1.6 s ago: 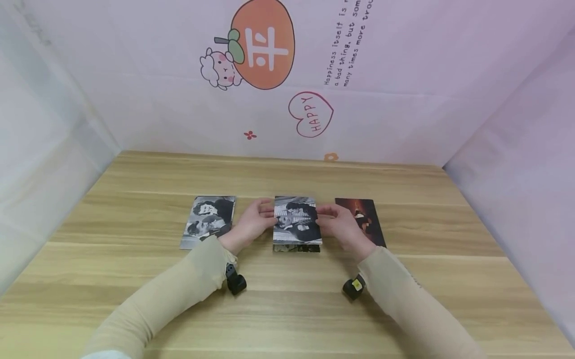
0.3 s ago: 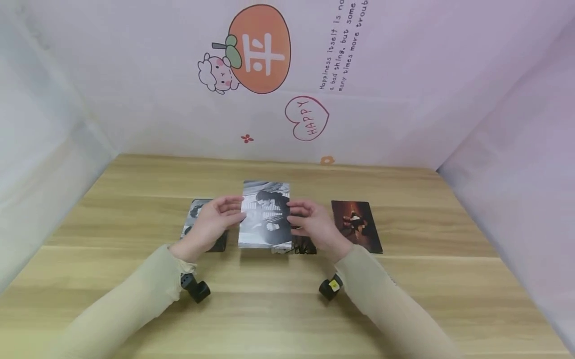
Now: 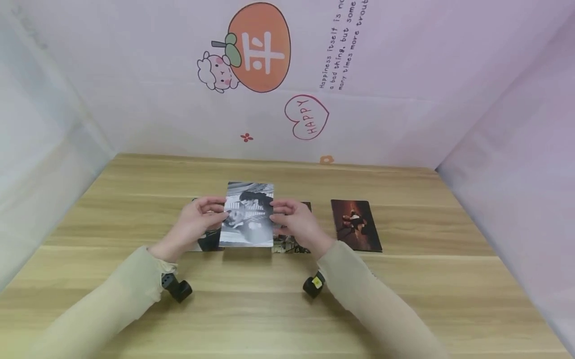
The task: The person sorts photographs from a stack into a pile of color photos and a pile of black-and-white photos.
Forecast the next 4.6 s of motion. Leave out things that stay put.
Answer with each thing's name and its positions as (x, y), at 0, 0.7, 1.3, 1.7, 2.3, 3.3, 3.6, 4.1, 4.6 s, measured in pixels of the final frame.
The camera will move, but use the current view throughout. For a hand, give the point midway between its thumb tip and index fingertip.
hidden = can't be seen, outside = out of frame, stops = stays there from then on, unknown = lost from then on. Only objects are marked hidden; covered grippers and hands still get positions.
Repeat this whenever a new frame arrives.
black-and-white photo of people by window blinds: (248, 214) (207, 218) stops
left hand: (232, 208) (194, 216) (196, 219) (196, 221) (198, 223) (200, 213) (214, 213) (230, 212) (249, 210)
right hand: (276, 210) (234, 216) (232, 219) (231, 220) (230, 222) (236, 211) (245, 206) (263, 212) (293, 214)

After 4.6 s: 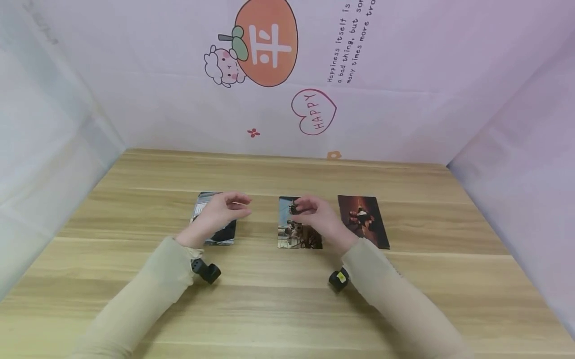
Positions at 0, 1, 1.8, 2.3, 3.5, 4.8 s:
left hand: (256, 206) (284, 207) (288, 213) (288, 214) (286, 210) (290, 212)
right hand: (299, 211) (328, 208) (325, 212) (324, 212) (325, 208) (330, 208)

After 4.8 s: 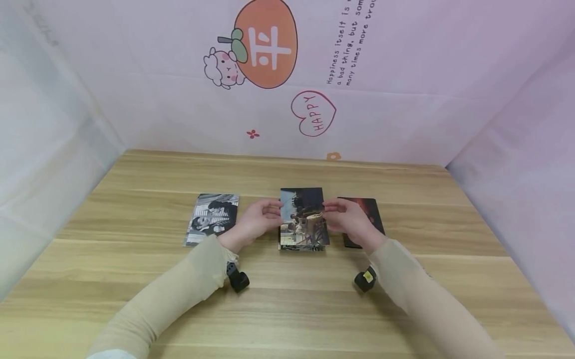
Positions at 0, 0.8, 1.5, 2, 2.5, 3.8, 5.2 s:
color photo of an outdoor scene: (304, 216) (336, 219) (359, 223) stops
left hand: (289, 213) (323, 216) (345, 219) (352, 217) (351, 219) (348, 220) (339, 213)
right hand: (329, 209) (362, 214) (380, 220) (386, 218) (384, 219) (383, 220) (370, 214)

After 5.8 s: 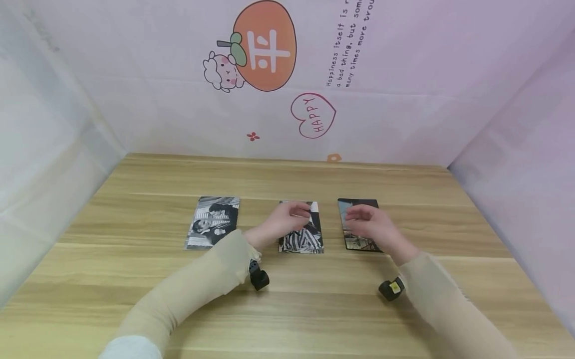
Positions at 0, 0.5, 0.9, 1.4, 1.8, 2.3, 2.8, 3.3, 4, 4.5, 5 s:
black-and-white photo of a couple with striped shirt: (301, 227) (301, 227) (301, 227) (300, 227) (299, 225) (295, 223) (292, 227) (278, 224) (245, 223) (226, 220) (218, 218)
left hand: (315, 215) (296, 216) (286, 216) (285, 217) (284, 217) (284, 218) (281, 220) (266, 218) (233, 216) (214, 215) (207, 214)
right hand: (351, 219) (338, 222) (330, 223) (325, 224) (327, 223) (323, 221) (315, 225) (302, 223) (267, 221) (248, 219) (242, 216)

